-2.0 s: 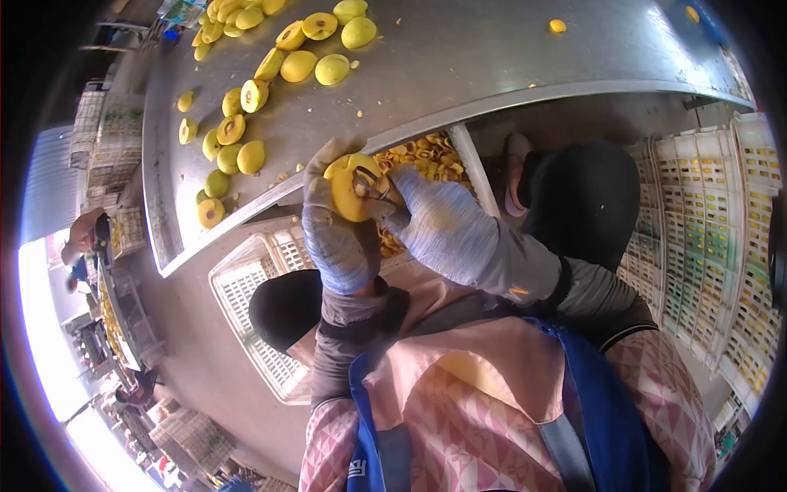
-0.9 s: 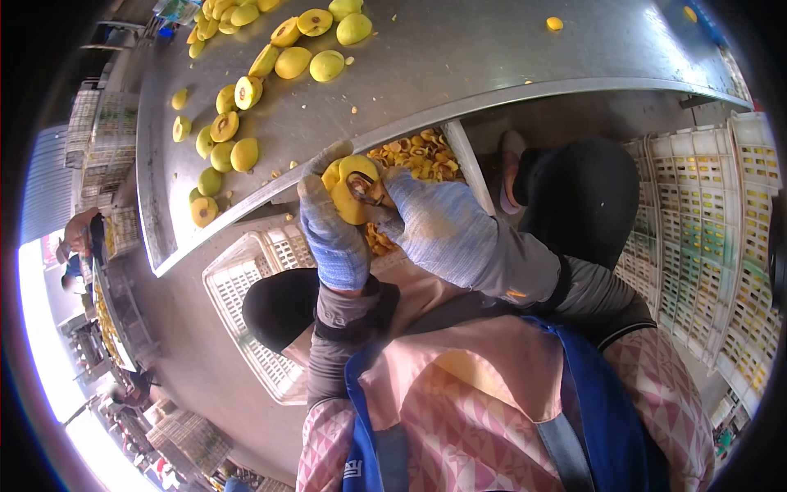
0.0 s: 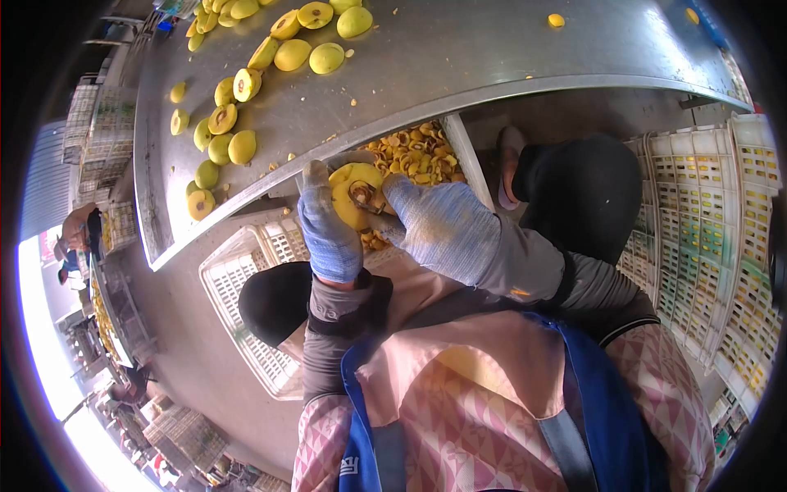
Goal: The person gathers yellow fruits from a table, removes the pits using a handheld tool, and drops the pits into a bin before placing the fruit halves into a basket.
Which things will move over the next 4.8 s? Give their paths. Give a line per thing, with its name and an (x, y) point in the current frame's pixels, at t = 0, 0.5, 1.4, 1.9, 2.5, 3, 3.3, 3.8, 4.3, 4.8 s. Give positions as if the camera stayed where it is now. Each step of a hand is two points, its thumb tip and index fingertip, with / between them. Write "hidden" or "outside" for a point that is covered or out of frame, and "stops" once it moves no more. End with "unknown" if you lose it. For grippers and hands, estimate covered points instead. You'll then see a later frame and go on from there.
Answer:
metal pitting tool: (373, 199) (375, 189) (376, 197) (371, 205) (386, 214) (370, 205) (350, 169) (363, 173) (366, 190) (366, 197)
yellow fruit half: (355, 196) (362, 170) (369, 176) (342, 197) (216, 310) hidden hidden hidden hidden hidden
yellow fruit half: (200, 204) (200, 204) (200, 204) (200, 204) (200, 204) (210, 187) (320, 182) (343, 182) (351, 185) (353, 189)
fruit pit with yellow flesh: (360, 193) (369, 176) (368, 198) (367, 210) hidden hidden hidden hidden hidden hidden
fruit pit with yellow flesh: (200, 205) (200, 205) (200, 205) (200, 205) (200, 205) (231, 199) (261, 193) (350, 181) (357, 184) (357, 189)
left hand: (305, 167)/(358, 157) (312, 172)/(352, 141) (351, 166)/(360, 152) (299, 172)/(335, 159) (198, 291)/(195, 288) (220, 185)/(204, 175) (313, 164)/(328, 145) (289, 175)/(322, 141) (296, 173)/(336, 147) (299, 172)/(344, 153)
right hand: (375, 223)/(389, 195) (374, 208)/(390, 184) (375, 208)/(390, 199) (381, 216)/(374, 217) (388, 230)/(394, 208) (364, 225)/(382, 204) (358, 189)/(368, 168) (372, 197)/(382, 181) (370, 212)/(382, 193) (370, 216)/(381, 200)

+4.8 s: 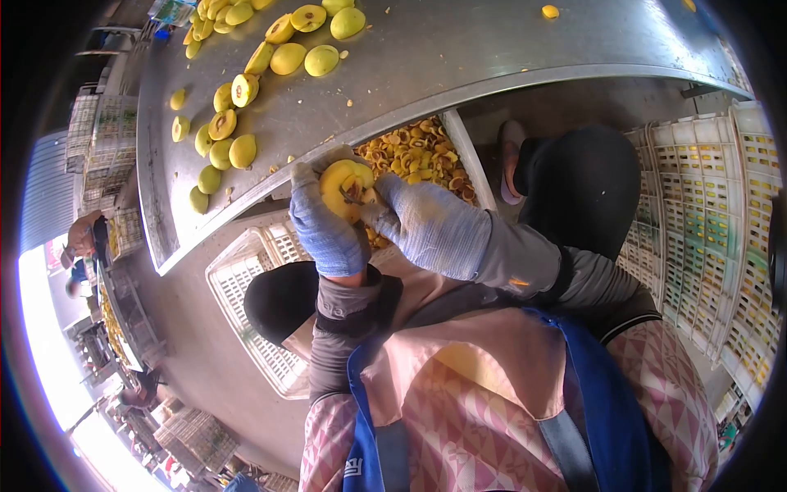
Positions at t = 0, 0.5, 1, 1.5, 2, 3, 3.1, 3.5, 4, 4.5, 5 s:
metal pitting tool: (362, 197) (364, 199) (362, 198) (367, 188) (374, 188) (379, 212) (379, 204) (402, 213) (379, 212) (341, 199) (374, 164)
yellow fruit half: (347, 189) (352, 188) (355, 188) (352, 175) (356, 168) (341, 199) (342, 204) (213, 301) hidden hidden hidden
yellow fruit half: (199, 199) (199, 199) (199, 199) (199, 199) (199, 199) (199, 199) (199, 199) (199, 199) (206, 190) (295, 191) (330, 182)
fruit pit with yellow flesh: (352, 189) (356, 191) (357, 192) hidden hidden (363, 213) (367, 208) hidden hidden hidden hidden
fruit pit with yellow flesh: hidden hidden hidden hidden hidden hidden hidden hidden hidden (287, 188) (333, 176)
left hand: (294, 175)/(339, 154) (300, 172)/(344, 155) (305, 159)/(354, 156) (328, 174)/(337, 147) (330, 170)/(340, 150) (300, 187)/(349, 164) (297, 190)/(339, 168) (193, 282)/(206, 274) (213, 202)/(199, 180) (231, 180)/(291, 150) (288, 178)/(320, 135)
right hand: (366, 215)/(377, 199) (368, 215)/(379, 203) (360, 206)/(363, 216) (360, 202)/(366, 213) (373, 202)/(385, 191) (380, 226)/(377, 224) (384, 220)/(388, 211) (405, 226)/(415, 204) (387, 225)/(401, 204) (351, 223)/(370, 203) (366, 196)/(382, 170)

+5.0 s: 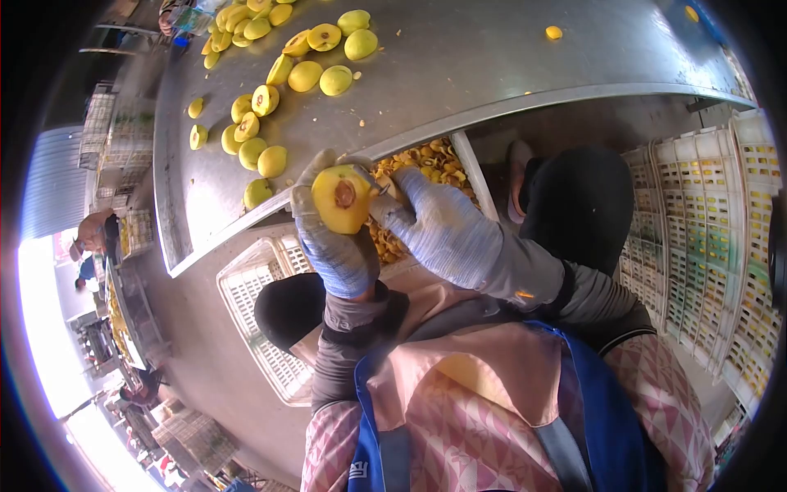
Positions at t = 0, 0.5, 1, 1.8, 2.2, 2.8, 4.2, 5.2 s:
metal pitting tool: (382, 183) (370, 186) (367, 196) (369, 220) (371, 223) (368, 212) (384, 235) (357, 204)
yellow fruit half: (342, 198) (355, 203) (344, 196) (349, 207) (354, 210) (355, 203) (226, 313) hidden
yellow fruit half with brown blemish: (258, 193) (258, 193) (258, 193) (258, 193) (258, 193) (258, 193) (258, 193) (328, 198)
fruit pit with yellow flesh: (344, 193) (356, 207) (351, 198) (354, 215) (356, 218) (359, 209) hidden hidden
left hand: (304, 194)/(334, 155) (314, 188)/(336, 173) (308, 191)/(326, 167) (303, 196)/(341, 178) (311, 190)/(354, 178) (294, 184)/(354, 166) (206, 294)/(219, 292) (280, 200)/(317, 161)
right hand: (375, 213)/(390, 190) (378, 211)/(393, 187) (370, 219)/(385, 206) (370, 244)/(384, 220) (372, 250)/(384, 219) (365, 231)/(371, 241) (401, 250)/(385, 219) (361, 225)/(370, 211)

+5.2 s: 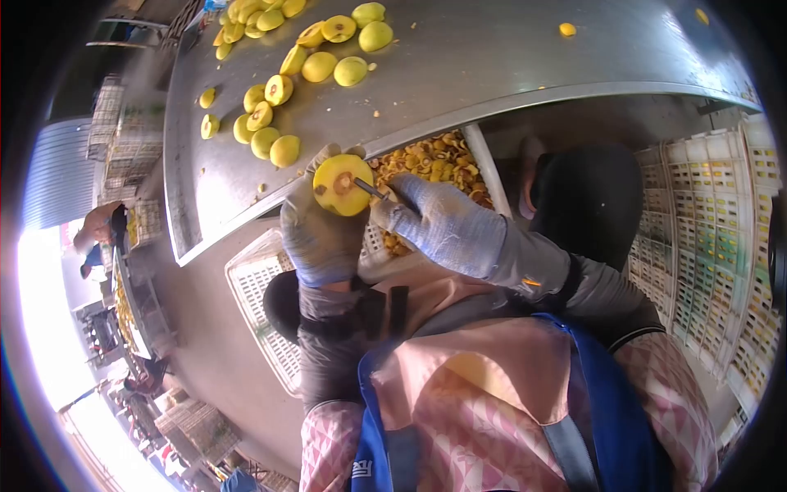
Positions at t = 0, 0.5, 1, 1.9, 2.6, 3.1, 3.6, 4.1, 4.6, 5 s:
metal pitting tool: (373, 191) (386, 183) (393, 173) (389, 213) (394, 218) (387, 204) (394, 220) (395, 222) (391, 210) (395, 220)
yellow fruit half with brown blemish: (343, 184) (364, 185) (368, 179) (372, 208) (373, 210) (371, 207) (377, 216) (380, 218) (376, 206) (380, 216)
fruit pit with yellow flesh: (344, 183) (372, 185) (379, 175) (375, 206) (376, 210) (377, 201) (382, 213) (384, 213) (381, 203) (384, 211)
left hand: (295, 185)/(332, 148) (324, 179)/(345, 153) (324, 182)/(343, 148) (317, 182)/(375, 178) (325, 178)/(368, 173) (311, 190)/(367, 175) (324, 186)/(376, 184) (334, 183)/(381, 187) (334, 185)/(373, 179) (344, 181)/(378, 187)
right hand: (377, 212)/(385, 199) (385, 210)/(399, 185) (387, 197)/(400, 185) (391, 237)/(399, 211) (397, 242)/(402, 217) (387, 232)/(403, 205) (391, 245)/(403, 217) (392, 249)/(407, 218) (389, 233)/(403, 211) (394, 242)/(408, 214)

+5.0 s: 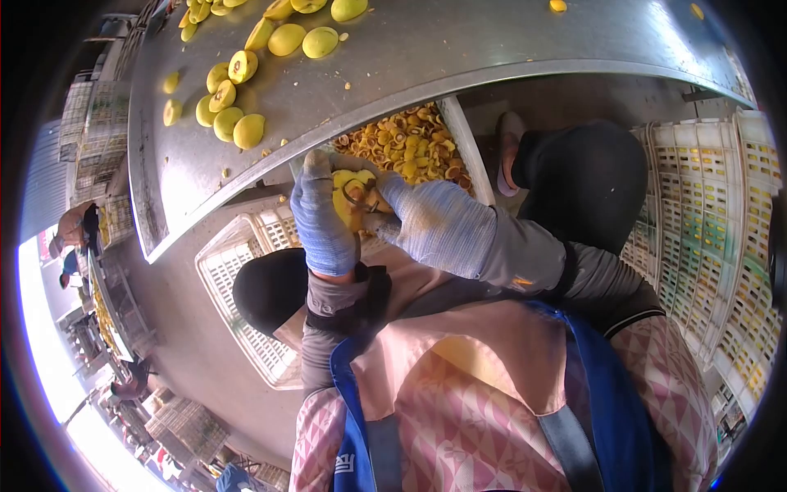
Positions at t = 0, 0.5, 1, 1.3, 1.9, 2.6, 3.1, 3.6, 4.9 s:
metal pitting tool: (369, 202) (370, 205) (371, 193) (369, 200) (365, 192) (371, 197) (377, 198) (464, 18) outside
yellow fruit half with brown blemish: (353, 197) (355, 199) (353, 176) (355, 182) (353, 173) (250, 252) hidden hidden hidden
left hand: (311, 160)/(349, 165) (319, 155)/(366, 171) (336, 172)/(350, 147) (340, 179)/(351, 154) (323, 165)/(343, 148) (199, 256)/(236, 212) (223, 255)/(214, 232) (301, 171)/(309, 157) (174, 26)/(172, 29)
right hand: (369, 226)/(384, 194) (369, 232)/(382, 195) (361, 208)/(361, 196) (366, 226)/(370, 218) (366, 211)/(381, 188) (374, 212)/(375, 197) (387, 215)/(381, 190) (467, 21)/(485, 22) outside

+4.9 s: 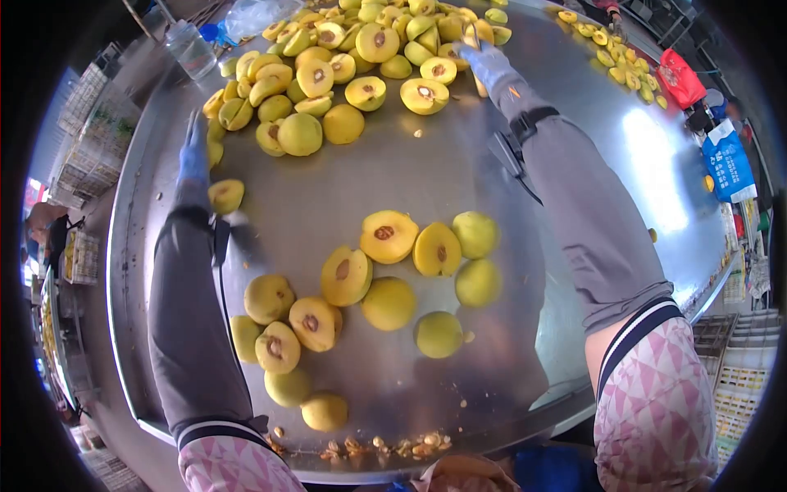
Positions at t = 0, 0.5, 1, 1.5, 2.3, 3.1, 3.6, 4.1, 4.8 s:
metal pitting tool: (471, 39) (378, 63) (436, 218) (357, 69) (588, 263) outside outside outside outside
large yellow fruit half: (424, 95) (436, 147) (520, 299) (520, 299) (520, 299) (500, 429) (424, 449) (412, 450) (415, 445)
bunch of yellow fruit halves: (307, 111) (351, 140) (399, 335) (384, 287) (443, 394) stops
left hand: (197, 115)/(193, 110) (295, 74)/(316, 78) (335, 233)/(349, 221) (338, 98)/(339, 79) (357, 316)/(378, 267) outside outside outside/(443, 484) outside/(463, 482)
right hand: (449, 45)/(461, 45) (362, 81)/(366, 68) (434, 248)/(420, 224) (340, 86)/(351, 77) (574, 298)/(577, 260) outside outside outside outside

